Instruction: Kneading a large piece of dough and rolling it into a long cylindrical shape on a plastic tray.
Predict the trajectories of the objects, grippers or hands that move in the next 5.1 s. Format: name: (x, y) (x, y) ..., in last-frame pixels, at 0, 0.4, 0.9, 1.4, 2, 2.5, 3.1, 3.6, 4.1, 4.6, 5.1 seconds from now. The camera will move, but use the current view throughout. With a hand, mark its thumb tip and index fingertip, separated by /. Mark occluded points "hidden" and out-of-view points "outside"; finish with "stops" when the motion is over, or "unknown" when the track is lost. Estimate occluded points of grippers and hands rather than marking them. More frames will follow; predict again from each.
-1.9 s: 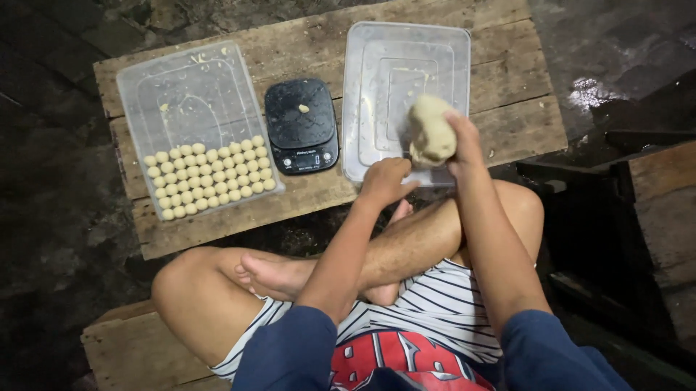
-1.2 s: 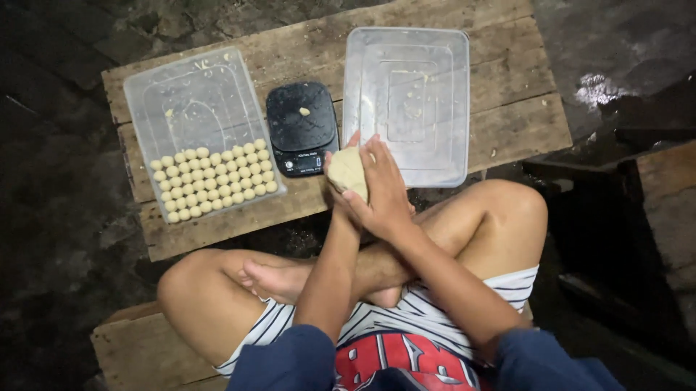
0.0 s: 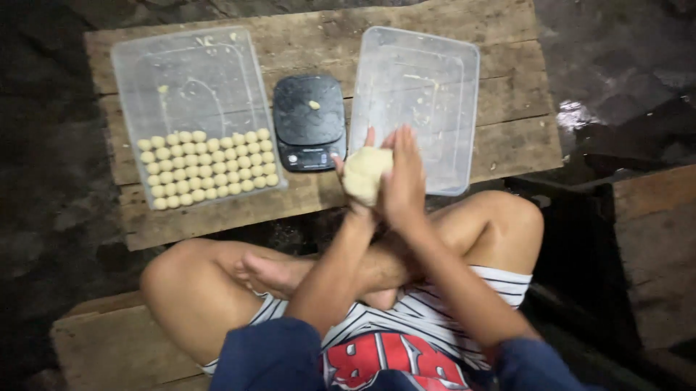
large piece of dough: (368, 174) (360, 168) (349, 177) (364, 180) (382, 200) (361, 176) (341, 171) (336, 180) (314, 177) (328, 170) (361, 170)
left hand: (334, 154)/(370, 127) (331, 158)/(372, 130) (329, 210)/(373, 142) (341, 164)/(358, 131) (380, 172)/(376, 128) (339, 135)/(326, 137) (302, 150)/(330, 136) (297, 161)/(340, 141) (279, 159)/(315, 138) (294, 155)/(329, 136) (335, 164)/(338, 134)
right hand: (382, 168)/(399, 132) (358, 175)/(389, 125) (345, 185)/(373, 142) (376, 148)/(383, 124) (394, 132)/(381, 138) (359, 219)/(385, 167) (340, 232)/(366, 167) (360, 201)/(351, 196) (373, 180)/(369, 177) (391, 165)/(389, 158) (384, 169)/(364, 171)

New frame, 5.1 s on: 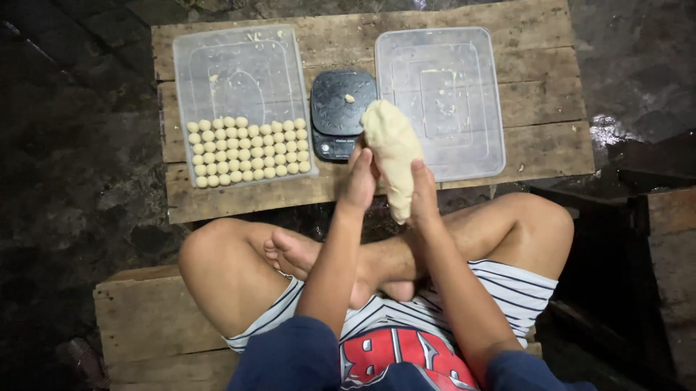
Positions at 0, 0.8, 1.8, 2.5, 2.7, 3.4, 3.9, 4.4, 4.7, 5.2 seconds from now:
large piece of dough: (394, 155) (385, 165) (449, 138) (498, 88) (486, 84) (482, 98) (467, 102) (452, 112) (441, 155) (452, 125)
left hand: (371, 145)/(373, 121) (356, 139)/(369, 128) (416, 101)/(445, 64) (490, 76)/(497, 36) (474, 49)/(481, 20) (491, 86)/(504, 50) (507, 87)/(486, 91) (472, 32)/(484, 43) (457, 83)/(487, 87) outside/(474, 45)
right hand: (416, 155)/(396, 158) (400, 166)/(390, 170) (491, 172)/(476, 97) (522, 69)/(512, 36) (548, 47)/(510, 22) (532, 84)/(488, 44) (520, 101)/(506, 51) (406, 164)/(430, 125) (444, 183)/(403, 160) (446, 184)/(423, 178)

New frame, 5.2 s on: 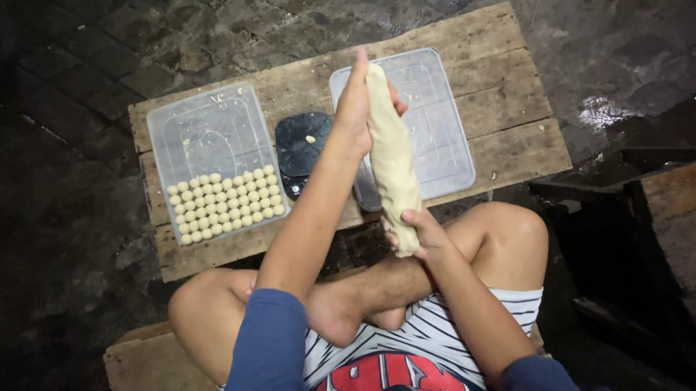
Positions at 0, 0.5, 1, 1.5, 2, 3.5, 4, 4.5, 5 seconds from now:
large piece of dough: (393, 161) (385, 176) (389, 154) (394, 167) (381, 186) (422, 209) (379, 182) (376, 210) (383, 173)
left hand: (359, 48)/(389, 89) (377, 140)/(391, 136) (444, 163)/(410, 128) (401, 219)/(401, 134) (413, 252)/(398, 150) (447, 279)/(417, 156) (411, 177)/(420, 189) (331, 183)/(385, 125) (357, 92)/(368, 113)
right hand: (402, 216)/(384, 211) (408, 207)/(389, 210) (446, 155)/(430, 133) (435, 158)/(427, 127) (447, 166)/(426, 123) (459, 235)/(431, 154) (394, 228)/(399, 185) (386, 247)/(356, 238) (404, 222)/(383, 229)

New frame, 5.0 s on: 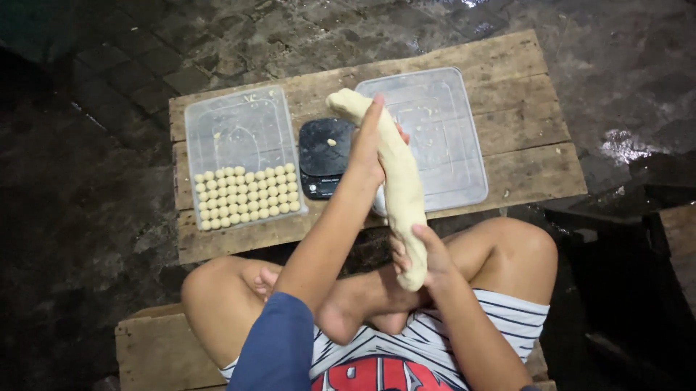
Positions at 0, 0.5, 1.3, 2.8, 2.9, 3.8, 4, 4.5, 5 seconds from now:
large piece of dough: (398, 179) (394, 162) (398, 147) (395, 129) stops
left hand: (381, 98)/(389, 120) (391, 90)/(385, 98) (402, 113)/(378, 90) outside unknown
right hand: (414, 227)/(393, 232) (387, 228)/(397, 214) (409, 209)/(423, 177) (432, 190)/(434, 182) (433, 194)/(436, 183) (425, 196)/(432, 181) (420, 195)/(430, 182) (416, 193)/(429, 178) (418, 187)/(430, 177)

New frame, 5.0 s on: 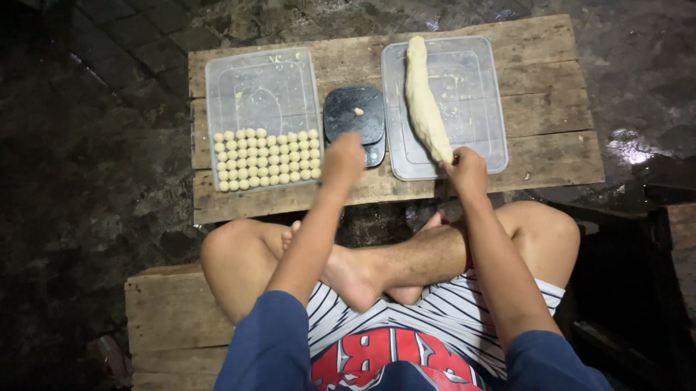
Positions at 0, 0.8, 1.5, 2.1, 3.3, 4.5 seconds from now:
small piece of dough: hidden hidden hidden (465, 158) (430, 158) (366, 117)
left hand: (358, 154)/(358, 151) (438, 177)/(434, 151) (439, 176)/(451, 146) (443, 177)/(449, 142) (430, 159)/(427, 153) (362, 160)/(362, 159)
right hand: (442, 164)/(455, 155) (445, 165)/(452, 158) (447, 164)/(454, 159) (465, 155)/(468, 156) (430, 164)/(439, 146) (456, 156)/(466, 149)

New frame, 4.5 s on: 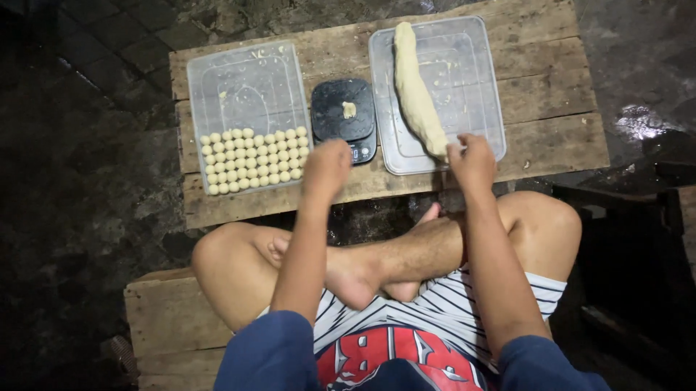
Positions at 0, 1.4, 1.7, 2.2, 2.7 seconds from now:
left hand: (349, 157)/(349, 156) (353, 115)/(348, 111) (352, 112)/(349, 114) (384, 192)/(376, 172) (361, 221)/(358, 192)
right hand: (448, 147)/(458, 139) (463, 140)/(468, 135) (463, 137)/(466, 130) (375, 198)/(369, 174) (378, 187)/(379, 163)

